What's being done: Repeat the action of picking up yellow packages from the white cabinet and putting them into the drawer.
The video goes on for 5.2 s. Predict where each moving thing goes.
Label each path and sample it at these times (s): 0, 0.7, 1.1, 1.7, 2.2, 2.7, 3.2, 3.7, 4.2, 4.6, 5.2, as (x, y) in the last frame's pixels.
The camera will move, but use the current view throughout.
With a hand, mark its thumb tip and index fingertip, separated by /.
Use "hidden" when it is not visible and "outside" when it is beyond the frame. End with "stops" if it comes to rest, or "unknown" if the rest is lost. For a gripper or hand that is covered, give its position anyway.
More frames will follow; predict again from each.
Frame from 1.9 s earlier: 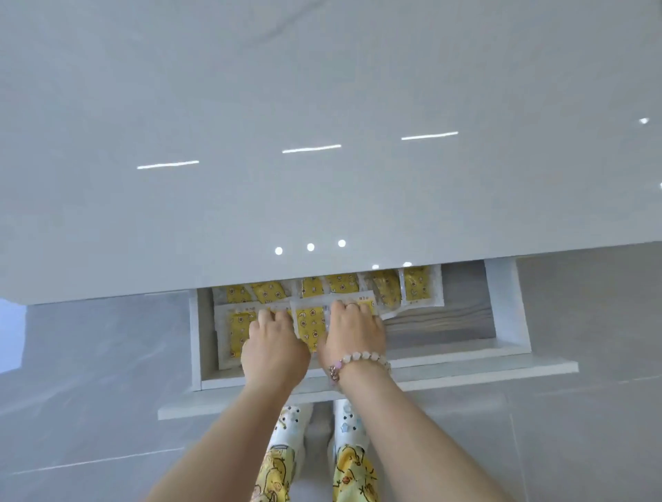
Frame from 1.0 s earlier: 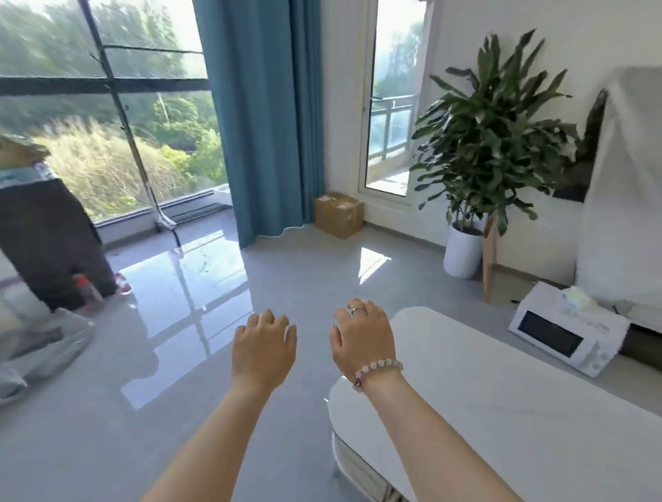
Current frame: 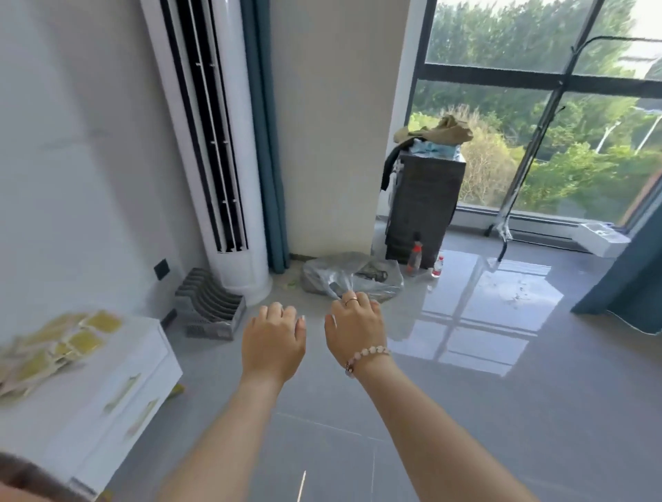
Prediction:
yellow patterned packet stack: hidden outside outside outside outside outside outside outside outside outside (62, 347)
left hand: (297, 316)/(289, 324) (143, 286)/(133, 292) (95, 278)/(87, 287) (36, 265)/(29, 275) (3, 278)/(2, 281) (5, 301)/outside outside outside outside outside (31, 346)/(29, 358)
right hand: (329, 319)/(338, 318) (172, 267)/(180, 271) (127, 267)/(134, 270) (70, 252)/(80, 259) (39, 255)/(48, 262) (42, 270)/(49, 275) (53, 307)/(61, 310) (75, 327)/(80, 329) (75, 349)/(77, 348) (31, 340)/(40, 349) (57, 348)/(55, 348)

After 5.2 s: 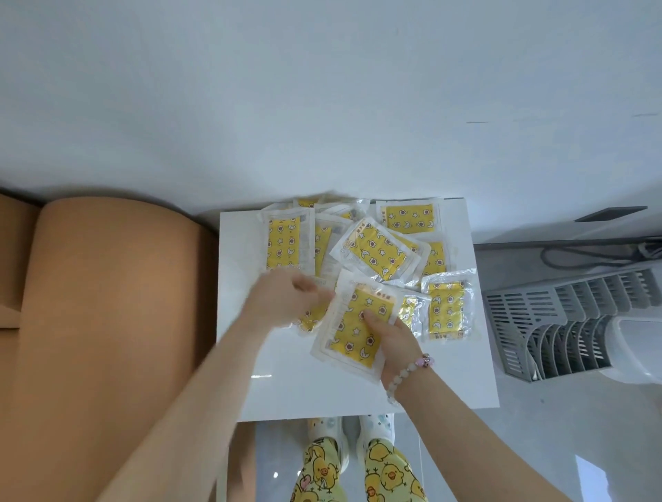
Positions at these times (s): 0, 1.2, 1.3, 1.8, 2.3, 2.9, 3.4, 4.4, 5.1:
yellow patterned packet stack: (361, 324) (385, 329) (394, 335) (399, 323) (412, 342) (415, 352) (412, 355) (405, 362) (458, 343)
yellow patterned packet: (284, 241) (314, 260) (365, 295) hidden hidden hidden hidden hidden hidden
yellow patterned packet: hidden hidden (312, 249) (312, 249) (310, 245) (311, 246) (288, 269) (339, 312) (361, 326)
left hand: (336, 289)/(321, 294) (310, 266)/(291, 268) (356, 301)/(339, 297) (376, 313)/(375, 316) (316, 244)/(278, 238) (312, 244)/(288, 235) (294, 271)/(266, 237) (337, 320)/(315, 316) (367, 316)/(364, 311)
right hand: (357, 314)/(355, 311) (406, 302)/(382, 298) (415, 296)/(378, 295) (394, 300)/(393, 312) (408, 321)/(407, 329) (414, 329)/(413, 334) (409, 330)/(407, 335) (402, 338)/(401, 342) (450, 313)/(446, 322)

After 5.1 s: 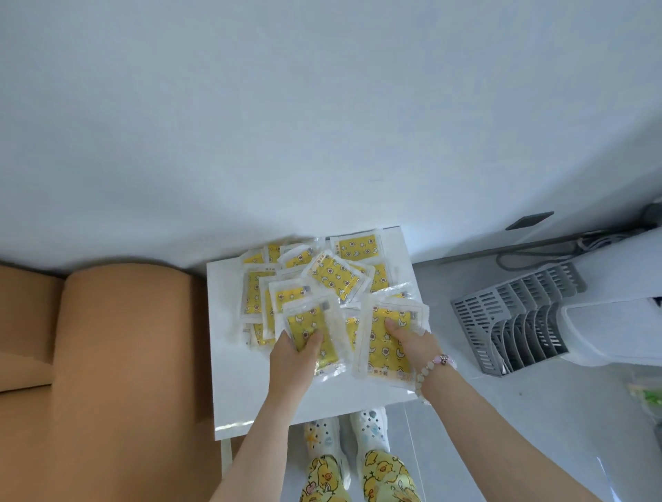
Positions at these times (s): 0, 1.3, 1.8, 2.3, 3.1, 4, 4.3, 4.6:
yellow patterned packet stack: (391, 341) outside outside hidden hidden hidden hidden hidden
yellow patterned packet: (312, 335) (543, 432) outside hidden hidden hidden hidden hidden
left hand: (319, 328)/(316, 325) (553, 432)/(546, 424) outside unknown
right hand: (380, 318)/(383, 326) outside/(609, 499) outside unknown

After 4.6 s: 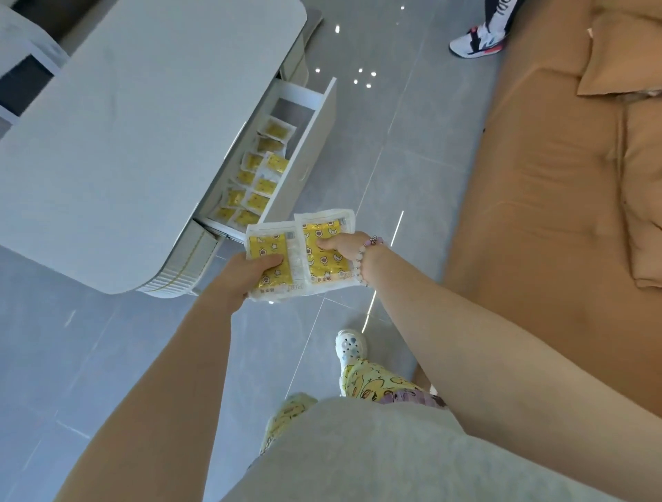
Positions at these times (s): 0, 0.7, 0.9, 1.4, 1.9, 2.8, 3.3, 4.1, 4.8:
yellow patterned packet stack: (326, 249) (334, 158) (316, 124) (319, 104) (324, 72) (288, 117) (295, 138) (297, 142) (273, 102)
yellow patterned packet: (272, 261) (289, 165) (276, 133) (275, 107) (274, 106) (275, 146) (287, 158) (286, 160) (266, 118)
left hand: (282, 258)/(281, 255) (297, 161)/(295, 163) (285, 129)/(284, 133) (283, 103)/(281, 108) (277, 100)/(274, 110) (274, 142)/(272, 149) (285, 155)/(281, 162) (285, 159)/(281, 166) (245, 114)/(244, 122)
right hand: (314, 240)/(321, 249) (320, 142)/(334, 160) (308, 105)/(321, 125) (306, 89)/(319, 105) (317, 62)/(328, 69) (285, 113)/(292, 112) (290, 137)/(300, 133) (294, 141)/(304, 134) (252, 93)/(257, 96)

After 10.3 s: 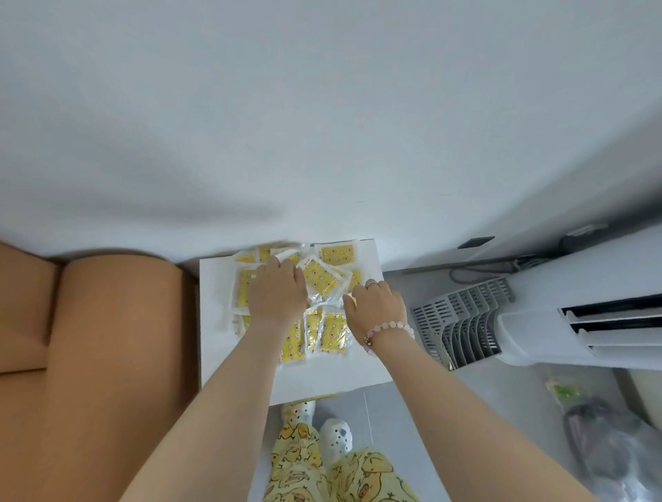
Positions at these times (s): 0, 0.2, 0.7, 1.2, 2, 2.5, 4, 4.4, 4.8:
yellow patterned packet: (333, 332) (333, 332) (333, 332) (337, 327) (355, 341) (355, 339) (358, 350) (358, 353) (356, 355)
yellow patterned packet: (292, 343) (292, 343) (292, 343) (292, 343) (292, 343) (292, 343) (277, 339) (281, 308) (283, 309)
left hand: (291, 264)/(288, 271) (295, 271)/(293, 280) (302, 326)/(295, 330) (338, 326)/(308, 330) (356, 339)/(343, 345) (354, 336)/(343, 339) (287, 335)/(260, 338) (295, 303)/(267, 295) (296, 305)/(268, 304)
right hand: (347, 289)/(356, 291) (350, 302)/(356, 300) (350, 332)/(359, 334) (350, 327)/(350, 340) (353, 313)/(342, 332) (349, 332)/(341, 333) (345, 339)/(345, 341) (344, 342)/(344, 344) (342, 345)/(342, 346)

